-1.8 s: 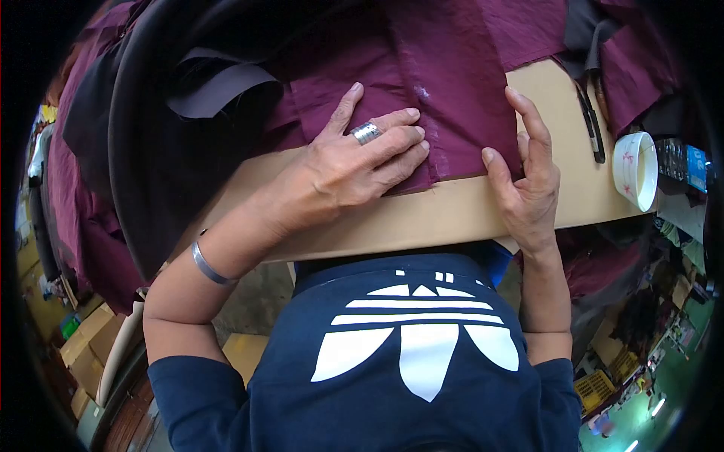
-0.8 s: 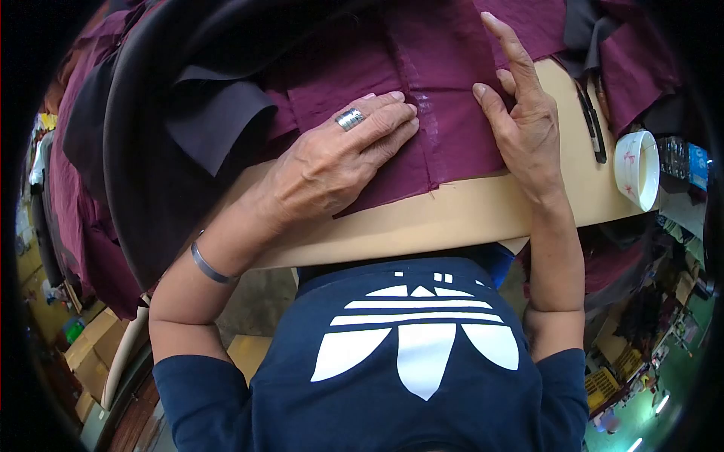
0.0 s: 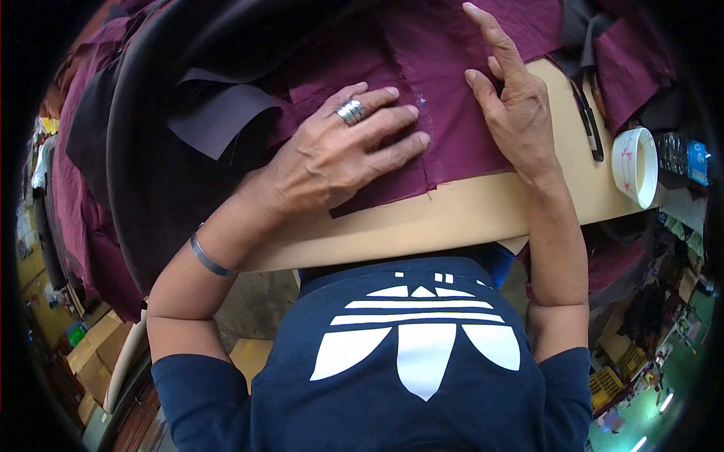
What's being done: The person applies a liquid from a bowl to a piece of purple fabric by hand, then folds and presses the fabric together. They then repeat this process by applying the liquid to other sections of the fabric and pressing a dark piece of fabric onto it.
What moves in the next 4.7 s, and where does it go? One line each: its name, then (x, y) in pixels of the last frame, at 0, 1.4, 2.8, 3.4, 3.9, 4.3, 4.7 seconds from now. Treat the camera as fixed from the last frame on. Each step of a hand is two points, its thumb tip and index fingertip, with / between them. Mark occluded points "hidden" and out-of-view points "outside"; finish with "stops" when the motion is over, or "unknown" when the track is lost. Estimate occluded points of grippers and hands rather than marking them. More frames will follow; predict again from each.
dark gray and purple fabric garment piece: (305, 70) (298, 83) (298, 79) (279, 74) (283, 65) (288, 52) (286, 58)
left hand: (366, 144)/(424, 142) (371, 124)/(402, 106) (367, 100)/(404, 78) outside outside unknown
right hand: (477, 79)/(473, 8) (455, 208)/(435, 183) (465, 24)/outside (422, 120)/(400, 93) (426, 124)/(393, 102) (424, 124)/(401, 104) (424, 129)/(412, 113)

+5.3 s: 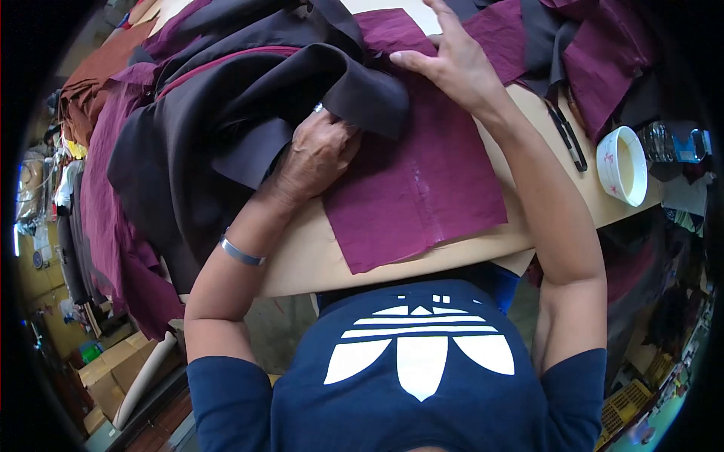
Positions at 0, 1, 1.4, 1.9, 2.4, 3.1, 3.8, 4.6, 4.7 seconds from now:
dark gray and purple fabric garment piece: (305, 119) (297, 130) (289, 131) (294, 125) (296, 123) (299, 115) (292, 119) stops
left hand: (356, 132)/(368, 115) (357, 132)/(373, 118) (349, 53)/(346, 40) (352, 27)/(343, 21) (333, 24)/(333, 17) (343, 109)/(368, 83) (346, 107)/(370, 91) (329, 42)/(336, 21) (337, 39)/(339, 20)
right hand: (419, 49)/(430, 2) (417, 42)/outside (395, 141)/(379, 127) (395, 136)/(378, 120) (399, 131)/(378, 116) (381, 45)/outside (419, 25)/outside (378, 108)/(367, 93) (376, 108)/(365, 91)

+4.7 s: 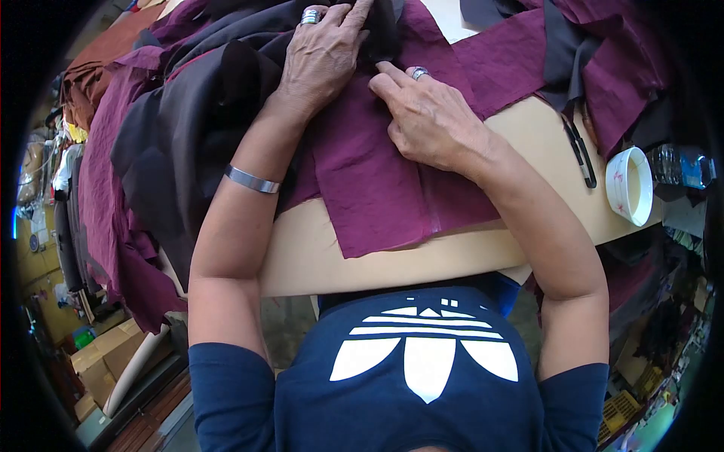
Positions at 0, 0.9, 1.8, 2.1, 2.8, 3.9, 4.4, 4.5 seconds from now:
dark gray and purple fabric garment piece: (303, 113) (284, 102) (283, 99) (311, 96) (303, 98) (283, 113) stops
left hand: (359, 34)/(361, 15) (380, 57)/(370, 38) (377, 67)/(363, 27) (380, 94)/(364, 27) (382, 96)/(365, 26) (358, 43)/(364, 33) (355, 46)/(353, 40) (359, 44)/(354, 43)
right hand: (396, 110)/(386, 92) (398, 122)/(390, 105) (412, 219)/(383, 194) (570, 206)/(593, 166) (623, 236)/(641, 223) (400, 73)/(372, 58) (412, 132)/(391, 120) (424, 166)/(399, 154)

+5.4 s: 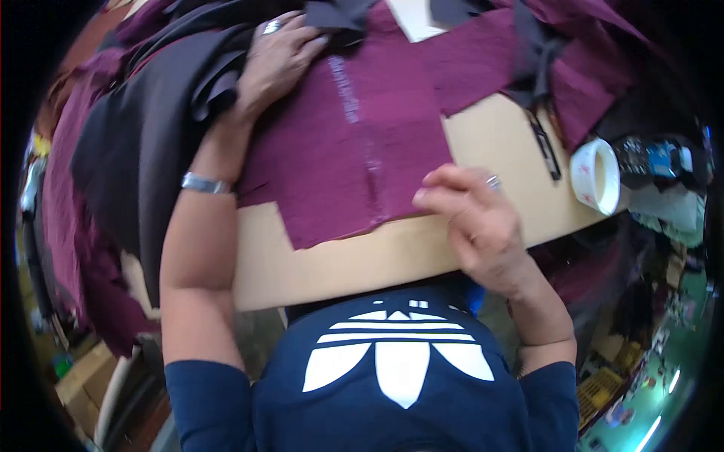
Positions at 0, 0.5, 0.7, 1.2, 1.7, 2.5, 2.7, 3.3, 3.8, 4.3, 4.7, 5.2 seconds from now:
dark gray and purple fabric garment piece: (249, 113) (269, 96) (263, 101) (249, 111) (243, 114) (243, 121) (245, 120) (245, 112) (232, 112) (272, 120) (222, 83) (212, 86)
right hand: (450, 217)/(428, 198) (578, 201)/(600, 181) (585, 200)/(604, 183) (483, 129)/(470, 103) (352, 64)/(326, 62) (387, 201)/(371, 181) (398, 247)/(373, 226) (370, 89)/(344, 79) (413, 96)/(437, 29) (477, 81)/(487, 26) (520, 44)/(536, 29) (361, 137)/(398, 23)

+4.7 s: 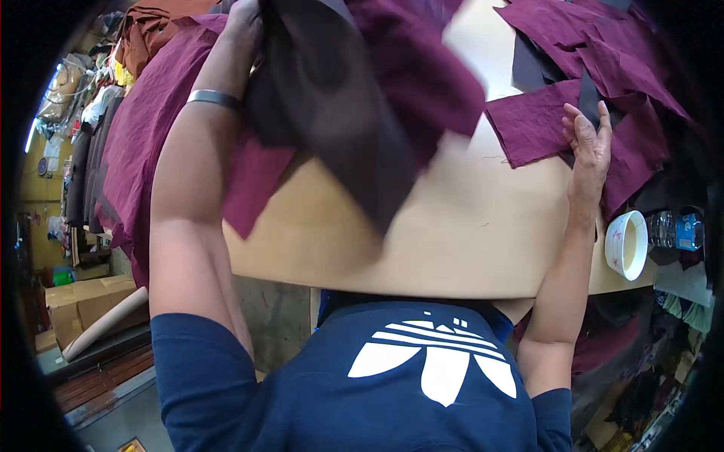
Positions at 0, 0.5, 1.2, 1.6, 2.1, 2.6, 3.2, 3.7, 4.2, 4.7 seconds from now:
dark gray and purple fabric garment piece: (339, 85) (338, 84) (372, 69) (387, 71) (409, 69) (405, 86) (411, 104) (435, 117) (203, 73) (400, 98)
left hand: outside (350, 17)/(359, 14) (287, 121)/(292, 112) (303, 102)/(349, 99) (318, 68)/(343, 66) (351, 101)/(381, 107) (400, 135)/(413, 153) (380, 65)/(425, 48) (171, 18)/(182, 9) (418, 8)/outside
right hand: (579, 114)/(595, 102) (448, 163)/(495, 85) (501, 69)/(518, 9) (527, 89)/(535, 35) (552, 91)/(569, 57) (549, 94)/(565, 54) (470, 129)/(491, 58) (467, 206)/(438, 165) (211, 47)/outside (500, 142)/(515, 109)

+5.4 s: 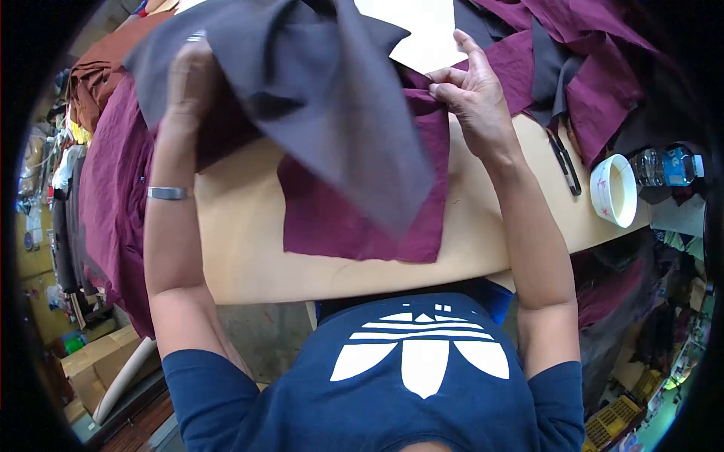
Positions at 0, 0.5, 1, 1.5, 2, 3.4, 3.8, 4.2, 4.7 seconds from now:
dark gray and purple fabric garment piece: (311, 107) (309, 106) (309, 96) (325, 72) (313, 71) (317, 78) (317, 79) (332, 77) (348, 79)
left hand: (216, 50)/(222, 42) (336, 158)/(345, 123) (336, 145)/(340, 106) (363, 48)/(380, 32) (354, 70)/(376, 58) (365, 93)/(369, 70) (334, 88)/(341, 74) (393, 177)/(408, 165) (412, 158)/(424, 135)
right hand: (434, 88)/(455, 42) (385, 54)/outside (433, 38)/(454, 6) (439, 43)/(455, 1) (440, 27)/outside (450, 67)/(488, 42) (464, 90)/(480, 37) (502, 149)/(505, 96) (489, 139)/(475, 92)

